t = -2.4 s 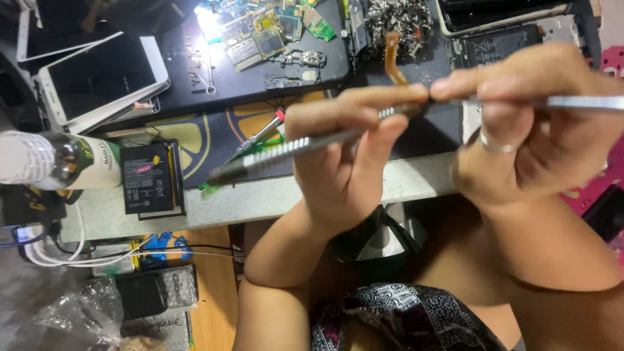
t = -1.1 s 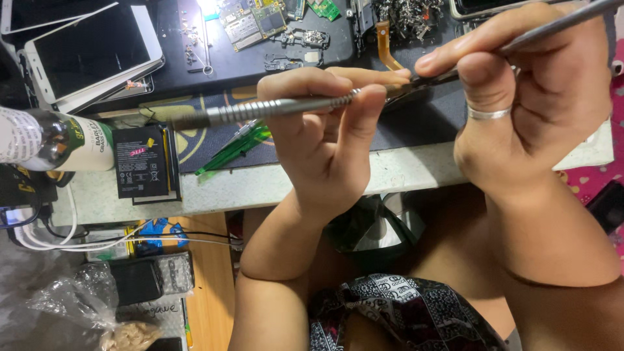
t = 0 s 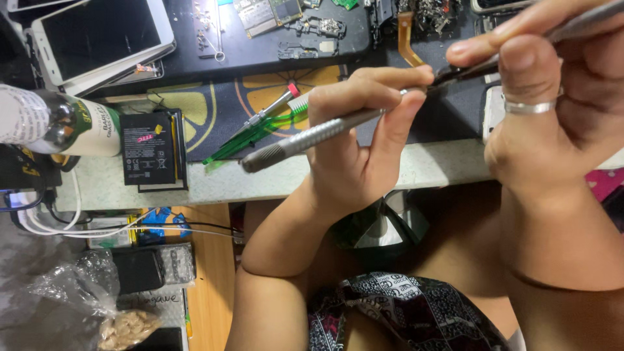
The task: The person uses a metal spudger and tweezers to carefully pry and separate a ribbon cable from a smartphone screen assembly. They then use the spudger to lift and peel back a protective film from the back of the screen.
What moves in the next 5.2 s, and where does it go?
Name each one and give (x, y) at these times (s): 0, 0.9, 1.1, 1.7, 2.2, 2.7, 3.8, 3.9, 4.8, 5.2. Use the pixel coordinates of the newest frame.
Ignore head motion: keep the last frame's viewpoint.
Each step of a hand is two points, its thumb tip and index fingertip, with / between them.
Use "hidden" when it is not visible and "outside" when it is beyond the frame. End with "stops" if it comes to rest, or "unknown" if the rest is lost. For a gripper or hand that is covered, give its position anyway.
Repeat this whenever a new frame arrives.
ribbed silver craft knife: (331, 129) (362, 111) (382, 137) (399, 123) (408, 136) (412, 158) (438, 144) (439, 120) (379, 114) (380, 158)
long thin metal spudger: (556, 34) (597, 73) (622, 84) (552, 69) (551, 93) (551, 130) (544, 140) (540, 124) (535, 102) (540, 122)
thin phone screen frame with ribbon cable: (447, 75) (509, 86) (526, 91) (446, 102) (446, 121) (438, 125) (456, 111) (455, 110) (445, 100) (443, 105)
left hand: (415, 101)/(381, 91) (438, 115)/(416, 92) (450, 126)/(433, 117) (432, 117)/(426, 105) (439, 131)/(431, 123) (430, 144)/(431, 140) (432, 122)/(450, 116) (435, 111)/(447, 107) (430, 110)/(418, 105) (423, 132)/(425, 123)
right hand: (500, 84)/(519, 55) (588, 78)/(598, 58) (607, 81)/(608, 63) (512, 82)/(501, 83) (490, 110)/(486, 108) (520, 136)/(508, 130) (484, 128)/(482, 123) (473, 114)/(472, 111) (480, 102)/(483, 99) (478, 115)/(483, 113)

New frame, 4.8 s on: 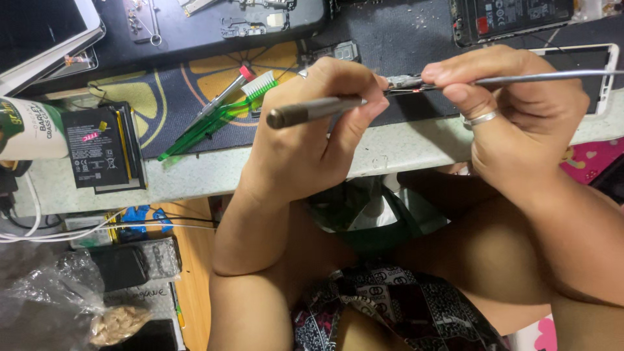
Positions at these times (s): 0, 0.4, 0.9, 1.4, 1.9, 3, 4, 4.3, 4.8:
ribbed silver craft knife: (322, 108) (327, 161) (332, 162) (324, 70) (346, 74) (353, 82) (360, 92) (365, 86) (362, 50)
long thin metal spudger: (517, 78) (522, 104) (524, 99) (525, 70) (515, 72) (503, 66) (508, 65) (510, 66) (515, 75)
left hand: (382, 100)/(367, 94) (379, 125)/(374, 117) (384, 122)/(380, 117) (390, 82)/(369, 78) (392, 87)/(377, 80) (387, 89)/(377, 73) (393, 92)/(385, 79) (397, 93)/(388, 78) (398, 83)/(382, 63)
right hand: (450, 81)/(453, 77) (449, 97)/(454, 95) (449, 97)/(451, 93) (449, 75)/(446, 78) (449, 75)/(446, 81) (428, 74)/(429, 75) (436, 77)/(433, 75) (432, 75)/(433, 78) (433, 81)/(429, 83)

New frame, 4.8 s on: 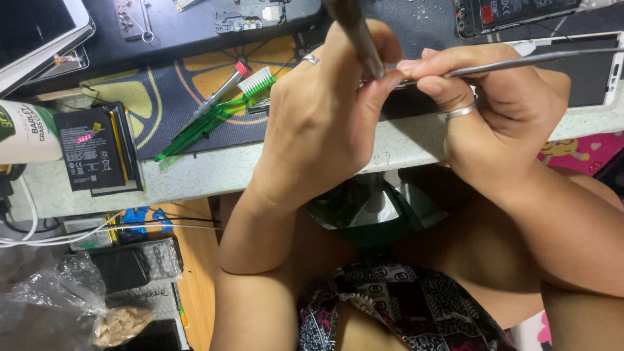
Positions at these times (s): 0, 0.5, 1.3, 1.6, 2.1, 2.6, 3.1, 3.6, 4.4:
ribbed silver craft knife: (359, 37) (338, 81) (347, 65) (344, 88) (289, 72) (299, 92) (321, 115) (320, 131) (312, 97)
long thin metal spudger: (517, 62) (508, 61) (504, 74) (500, 72) (482, 72) (434, 138) (491, 115) (510, 113) (499, 91)
thin phone screen frame with ribbon cable: (402, 78) (394, 77) (387, 79) (387, 81) (362, 81) (383, 71) (376, 88) (393, 76) (387, 80)
left hand: (396, 72)/(380, 51) (386, 79)/(375, 64) (380, 84)/(365, 70) (375, 90)/(360, 80) (347, 79)/(327, 73) (345, 88)/(330, 78) (373, 95)/(358, 85) (384, 100)/(370, 86) (375, 93)/(356, 76)
right hand: (433, 70)/(428, 72) (436, 67)/(431, 70) (419, 75)/(424, 75) (407, 74)/(412, 69) (403, 75)/(407, 70) (377, 99)/(374, 96) (406, 94)/(405, 86) (434, 89)/(431, 89) (436, 88)/(439, 83)

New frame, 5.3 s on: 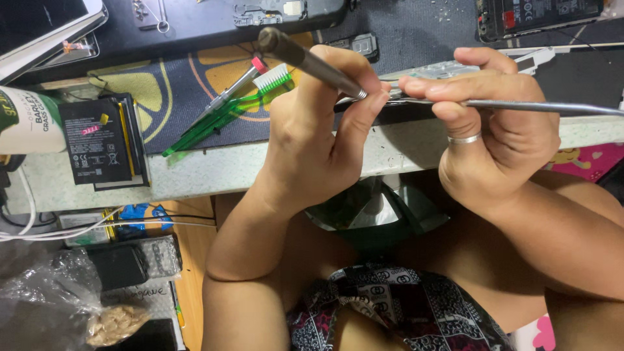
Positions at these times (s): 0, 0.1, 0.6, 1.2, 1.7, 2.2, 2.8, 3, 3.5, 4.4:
ribbed silver craft knife: (320, 70) (322, 70) (316, 173) (368, 198) (310, 63) (376, 195) (298, 70) (316, 96) (303, 131) (263, 108)
long thin metal spudger: (512, 104) (511, 104) (522, 84) (534, 87) (516, 79) (506, 99) (501, 81) (453, 143) (486, 96) (493, 89)
thin phone screen frame with ribbon cable: (398, 86) (396, 85) (407, 80) (419, 75) (401, 83) (383, 85) (382, 88) (382, 80) (367, 85) (369, 83)
left hand: (376, 92)/(362, 75) (378, 94)/(361, 79) (377, 123)/(368, 121) (388, 137)/(387, 137) (376, 88)/(356, 69) (375, 135)/(374, 129) (365, 91)/(342, 77) (370, 98)/(355, 84) (362, 108)/(346, 97) (337, 104)/(310, 98)
right hand: (446, 105)/(452, 95) (446, 104)/(450, 94) (440, 88)/(445, 84) (437, 90)/(439, 91) (440, 86)/(447, 79) (428, 94)/(437, 87) (423, 86)/(431, 79) (393, 113)/(397, 106) (413, 87)/(420, 82) (422, 83)/(434, 81)

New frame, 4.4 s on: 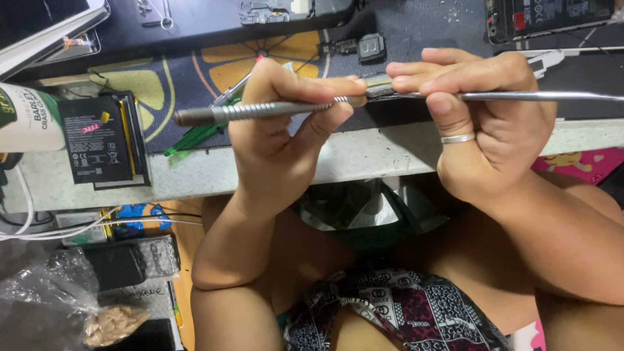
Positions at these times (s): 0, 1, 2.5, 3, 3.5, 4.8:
ribbed silver craft knife: (273, 109) (275, 109) (300, 169) (321, 187) (357, 208) (419, 164)
long thin metal spudger: (507, 96) (514, 85) (507, 95) (518, 99) (530, 101) (520, 114)
thin phone screen frame with ribbon cable: (382, 86) (380, 90) (380, 91) (385, 89) (389, 90) (418, 85)
left hand: (347, 107)/(322, 100) (332, 99)/(307, 102) (362, 130)/(338, 132) (374, 134)/(356, 137) (381, 151)/(385, 148) (403, 119)/(414, 107)
right hand: (436, 87)/(447, 86) (435, 80)/(447, 81) (431, 92)/(445, 87) (431, 94)/(444, 82) (435, 96)/(444, 85) (429, 104)/(435, 97)

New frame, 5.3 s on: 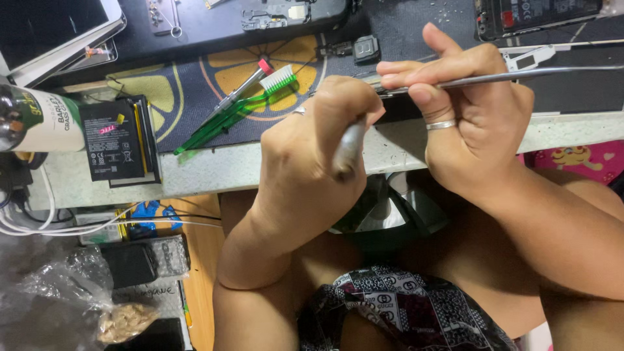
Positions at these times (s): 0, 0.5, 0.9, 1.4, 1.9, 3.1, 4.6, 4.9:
ribbed silver craft knife: (350, 146) (350, 96) (333, 133) (297, 101) (284, 142) (273, 115) (254, 112) (257, 124)
long thin metal spudger: (502, 76) (499, 79) (496, 82) (490, 76) (466, 65) (472, 85) (466, 85) (410, 106)
thin phone screen frame with ribbon cable: (376, 85) (385, 92) (378, 86) (372, 90) (352, 87) (360, 84) (380, 65) (383, 64)
left hand: (368, 105)/(369, 100) (371, 95)/(361, 90) (368, 107)/(354, 105) (358, 93)/(337, 91) (343, 112)/(320, 102) (331, 113)/(295, 110) (316, 109)/(258, 76) (322, 112)/(262, 83)
right hand: (416, 79)/(426, 72) (412, 83)/(419, 79) (411, 82)/(422, 76) (412, 81)/(425, 74) (396, 74)/(412, 64) (401, 79)/(411, 75) (380, 88)/(391, 77) (352, 96)/(355, 90)

